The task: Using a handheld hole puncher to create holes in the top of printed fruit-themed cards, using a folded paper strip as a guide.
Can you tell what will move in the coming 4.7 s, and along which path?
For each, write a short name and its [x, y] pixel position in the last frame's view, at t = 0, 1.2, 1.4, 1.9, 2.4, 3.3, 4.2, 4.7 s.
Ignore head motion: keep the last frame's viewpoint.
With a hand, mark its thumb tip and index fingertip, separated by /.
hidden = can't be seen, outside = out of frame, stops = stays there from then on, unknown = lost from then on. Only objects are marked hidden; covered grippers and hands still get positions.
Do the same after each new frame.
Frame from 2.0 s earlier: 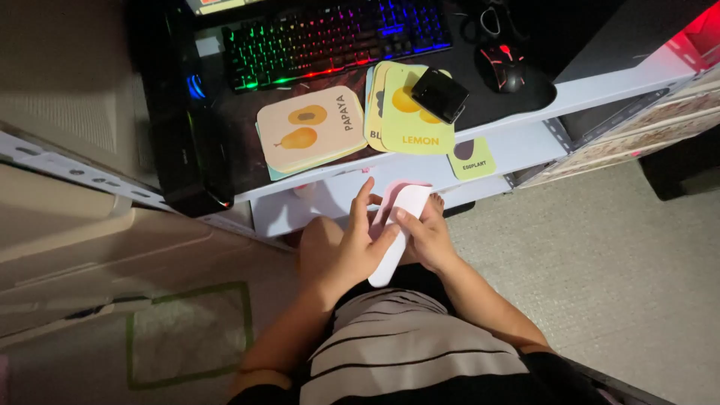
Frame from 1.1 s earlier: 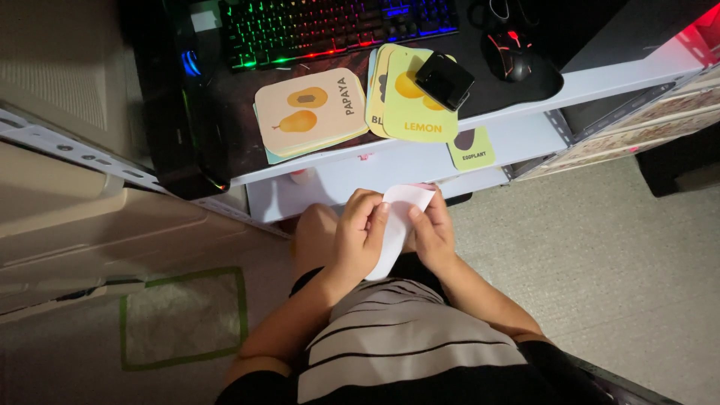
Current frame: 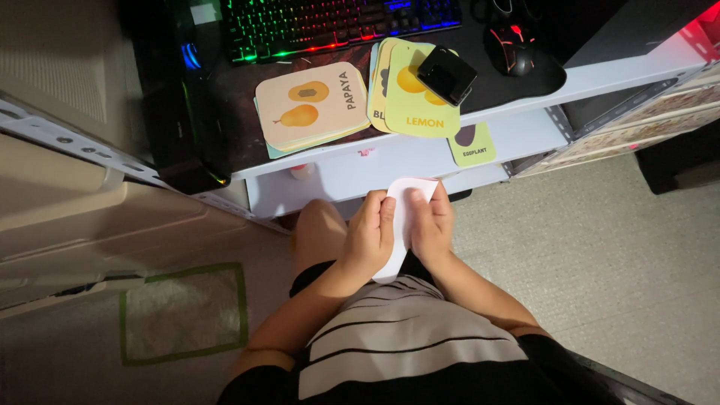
pink date flashcard: [402, 223] [401, 221] [400, 220] [400, 223] [393, 199] [416, 176] [402, 165] [415, 179]
left hand: [385, 201]/[392, 205] [390, 208]/[386, 203] [388, 208]/[384, 204] [389, 209]/[384, 204] [379, 184]/[373, 181] [387, 215]/[382, 203] [377, 202]/[373, 192] [382, 212]/[379, 202]
right hand: [418, 188]/[414, 188] [420, 183]/[422, 186] [435, 178]/[429, 182] [444, 177]/[424, 181] [388, 204]/[393, 180] [412, 174]/[412, 170] [394, 193]/[399, 176] [393, 189]/[407, 172]

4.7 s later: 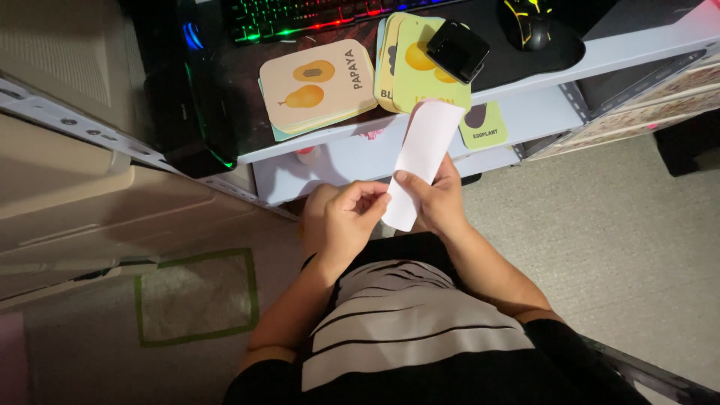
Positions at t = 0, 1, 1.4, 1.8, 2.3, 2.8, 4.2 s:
pink date flashcard: [422, 162] [420, 178] [404, 194] [401, 204] [396, 203] [401, 206] [401, 209]
left hand: [388, 196]/[385, 186] [388, 207]/[386, 197] [394, 167]/[389, 152] [394, 169]/[386, 159] [386, 171]/[381, 168] [391, 177]/[382, 161] [388, 176]/[380, 170]
right hand: [399, 173]/[413, 155] [412, 154]/[421, 148] [391, 172]/[403, 168] [385, 180]/[396, 172] [418, 158]/[416, 153] [427, 155]/[419, 153] [420, 156]/[410, 159]

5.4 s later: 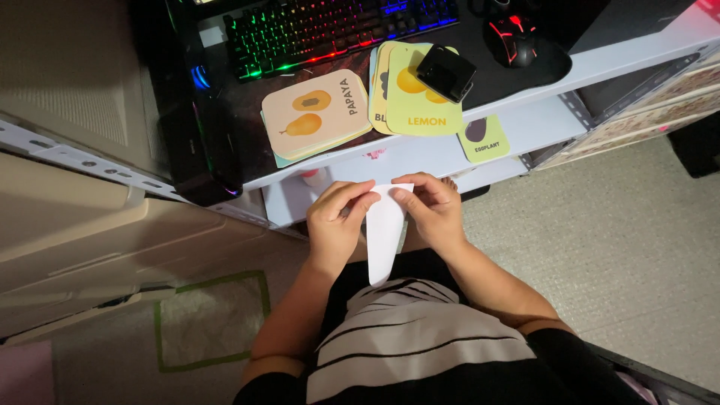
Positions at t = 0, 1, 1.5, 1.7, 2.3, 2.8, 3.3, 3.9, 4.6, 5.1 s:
pink date flashcard: [385, 227] [377, 223] [372, 193] [370, 195] [386, 198] [384, 211] [390, 213] [461, 200] [483, 199] [484, 199]
black hole puncher: [446, 73] [446, 73] [442, 69] [467, 45] [421, 112] [422, 139] [434, 148] [561, 124] [602, 128] [603, 129]
left hand: [377, 193]/[372, 181] [368, 202]/[362, 179] [349, 178]/[337, 151] [351, 174]/[340, 134] [372, 178]/[380, 150] [368, 189]/[372, 153] [371, 191]/[372, 151] [439, 173]/[455, 128] [459, 173]/[473, 130] [462, 172]/[475, 131]
right hand: [393, 191]/[394, 180] [401, 188]/[397, 186] [445, 71]/[465, 56] [465, 43]/[470, 38] [431, 125]/[436, 106] [432, 143]/[431, 118] [442, 150]/[435, 123] [570, 145]/[575, 87] [601, 147]/[617, 81] [601, 146]/[613, 82]

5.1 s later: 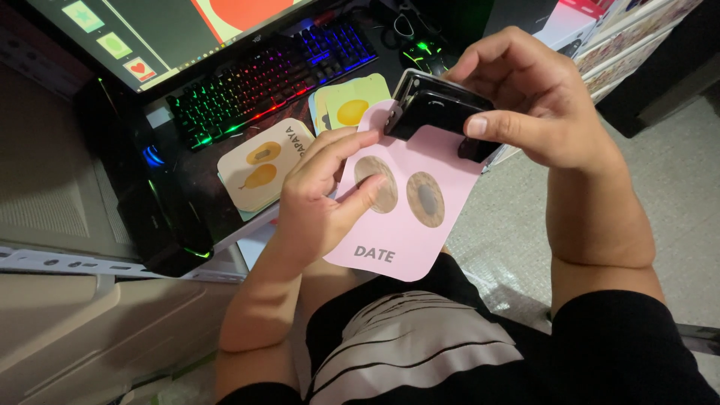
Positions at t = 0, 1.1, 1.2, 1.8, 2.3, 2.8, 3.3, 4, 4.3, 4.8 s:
pink date flashcard: [403, 192] [411, 191] [411, 191] [412, 193] [411, 194] [407, 189] [405, 188] [376, 226] [359, 145] [357, 120]
black hole puncher: [442, 111] [458, 108] [458, 109] [455, 107] [451, 110] [451, 111] [446, 114] [399, 154] [417, 81] [401, 83]
left hand: [379, 175]/[376, 138] [389, 173]/[384, 136] [389, 173]/[386, 135] [388, 175]/[383, 135] [389, 177]/[383, 138] [388, 174]/[380, 136] [385, 173]/[379, 134] [363, 206]/[359, 178] [331, 142]/[317, 114] [316, 124]/[295, 93]
right hand: [469, 126]/[463, 76] [483, 124]/[480, 66] [481, 124]/[478, 65] [479, 123]/[478, 65] [476, 127]/[473, 71] [475, 127]/[470, 75] [473, 130]/[469, 75] [406, 153]/[412, 139] [419, 79]/[427, 79] [411, 80]/[416, 75]

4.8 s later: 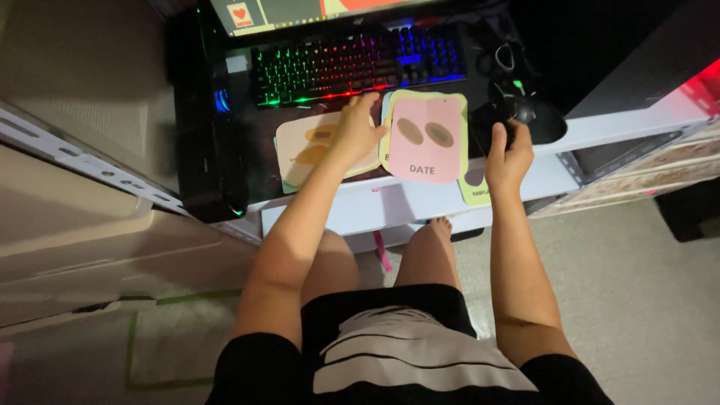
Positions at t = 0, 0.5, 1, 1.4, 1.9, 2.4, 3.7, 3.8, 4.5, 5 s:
black hole puncher: [493, 126] [491, 135] [492, 134] [491, 134] [495, 135] [495, 134] [491, 144] stops
peach papaya flashcard: [318, 144] [318, 144] [329, 147] [328, 147] [329, 146] [331, 148] [409, 233] [409, 237] [412, 264] [412, 273]
left hand: [386, 131]/[377, 95] [312, 162]/[285, 125] [311, 158]/[282, 125] [308, 159]/[282, 129] [304, 157]/[283, 127] [283, 147]/[283, 137] [398, 232]/[378, 183] [408, 251]/[384, 194] [403, 245]/[400, 220] [405, 249]/[400, 229]
right hand: [500, 124]/[506, 120] [498, 128]/[509, 122] [499, 129]/[513, 122] [498, 128]/[511, 123] [499, 131]/[513, 124] [502, 145]/[513, 127] [401, 274]/[408, 216] [388, 281]/[407, 231] [407, 258]/[413, 235] [427, 252]/[418, 240]

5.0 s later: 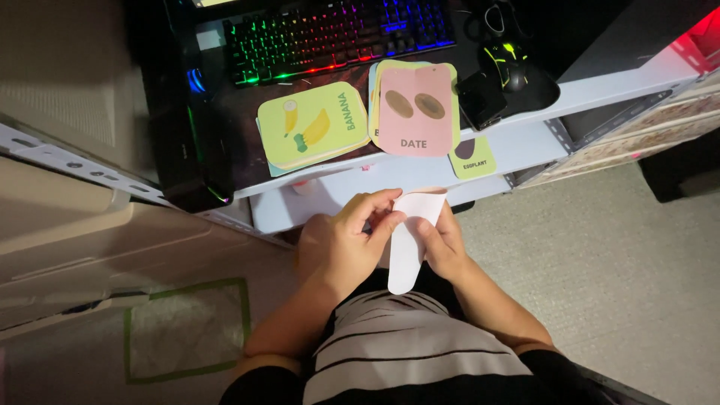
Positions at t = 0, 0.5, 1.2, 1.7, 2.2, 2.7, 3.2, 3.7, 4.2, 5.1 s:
black hole puncher: [481, 99] [481, 99] [481, 99] [481, 99] [481, 99] [481, 99] [482, 95] [527, 135] [455, 152] [442, 180]
peach papaya flashcard: [409, 236] [411, 238] [415, 243] [417, 241] [414, 240] [415, 240] [391, 209] [395, 204] [398, 211] [391, 230]
left hand: [401, 213]/[395, 192] [401, 210]/[399, 194] [403, 216]/[402, 206] [405, 212]/[406, 193] [404, 211]/[406, 200] [403, 207]/[409, 190] [373, 198]/[354, 149] [384, 204]/[397, 171] [392, 204]/[408, 181] [388, 202]/[401, 181]
right hand: [423, 216]/[413, 204] [423, 216]/[412, 203] [438, 206]/[430, 211] [444, 197]/[435, 210] [441, 197]/[429, 209] [447, 194]/[430, 200] [481, 96]/[502, 91] [531, 150]/[541, 143] [451, 175]/[491, 136] [452, 192]/[459, 150]

